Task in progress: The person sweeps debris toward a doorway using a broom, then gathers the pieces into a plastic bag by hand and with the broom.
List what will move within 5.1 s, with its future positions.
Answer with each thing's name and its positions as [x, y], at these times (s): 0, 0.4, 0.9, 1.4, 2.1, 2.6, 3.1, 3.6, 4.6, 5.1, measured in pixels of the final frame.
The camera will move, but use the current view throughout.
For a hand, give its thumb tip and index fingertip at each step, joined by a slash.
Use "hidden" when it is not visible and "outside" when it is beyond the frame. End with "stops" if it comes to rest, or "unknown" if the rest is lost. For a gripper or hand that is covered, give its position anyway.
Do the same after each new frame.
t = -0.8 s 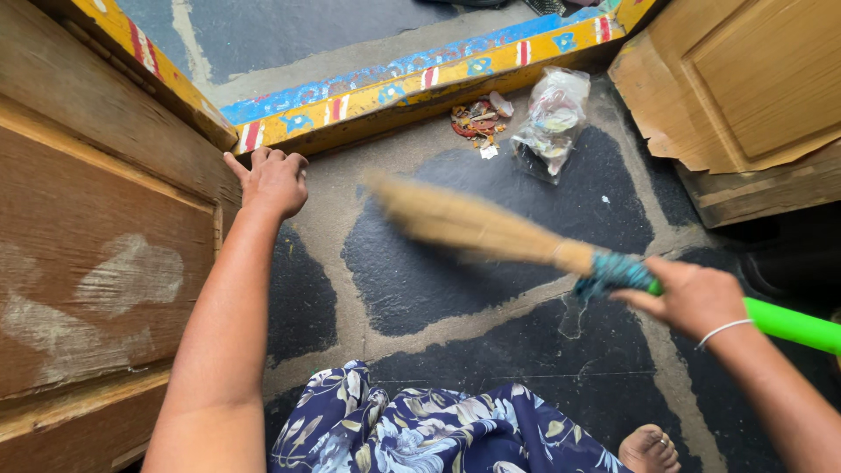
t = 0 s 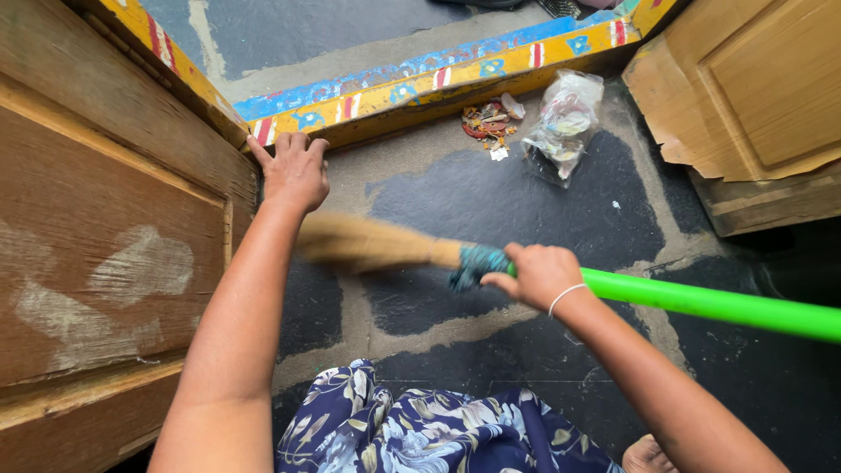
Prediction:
grass broom with green handle: [484, 263] [520, 254] [599, 223] [571, 266] [653, 223] [705, 213] [558, 80] [523, 254] [458, 234] [413, 238]
crumpled clear plastic bag: [565, 124] [565, 124] [565, 124] [565, 124] [565, 124] [565, 124] [565, 124] [565, 124] [510, 70] [423, 56]
left hand: [320, 165]/[320, 146] [281, 165]/[277, 136] [289, 166]/[285, 139] [327, 164]/[330, 139] [354, 173]/[356, 156] [399, 158]/[396, 136] [586, 148]/[520, 88] [526, 287]/[489, 268] [470, 253]/[435, 255] [432, 259]/[397, 269]
right hand: [485, 282]/[515, 262] [526, 277]/[563, 266] [597, 240]/[637, 242] [571, 282]/[600, 266] [666, 248]/[702, 235] [724, 243]/[752, 240] [564, 129]/[528, 123] [564, 280]/[563, 266] [613, 262]/[592, 182] unknown

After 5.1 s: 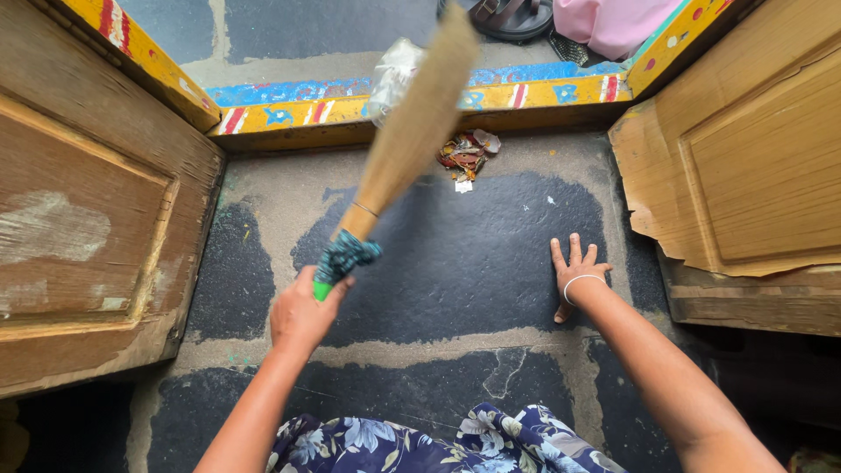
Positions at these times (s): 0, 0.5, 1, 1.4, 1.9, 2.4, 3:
grass broom with green handle: [340, 255] [352, 290] [321, 245] [306, 241] [273, 238] [256, 218] [332, 305]
crumpled clear plastic bag: [396, 79] [396, 78] [396, 78] [396, 78] [396, 78] [365, 41] [333, 43]
pile of red and orange scraps: [464, 154] [464, 154] [450, 138] [447, 130] [435, 142] [422, 154] [422, 154]
left hand: [351, 280]/[320, 281] [355, 312]/[327, 303] [329, 266]/[295, 260] [311, 262]/[273, 257] [279, 263]/[235, 257] [270, 244]/[221, 242] [331, 324]/[304, 310]

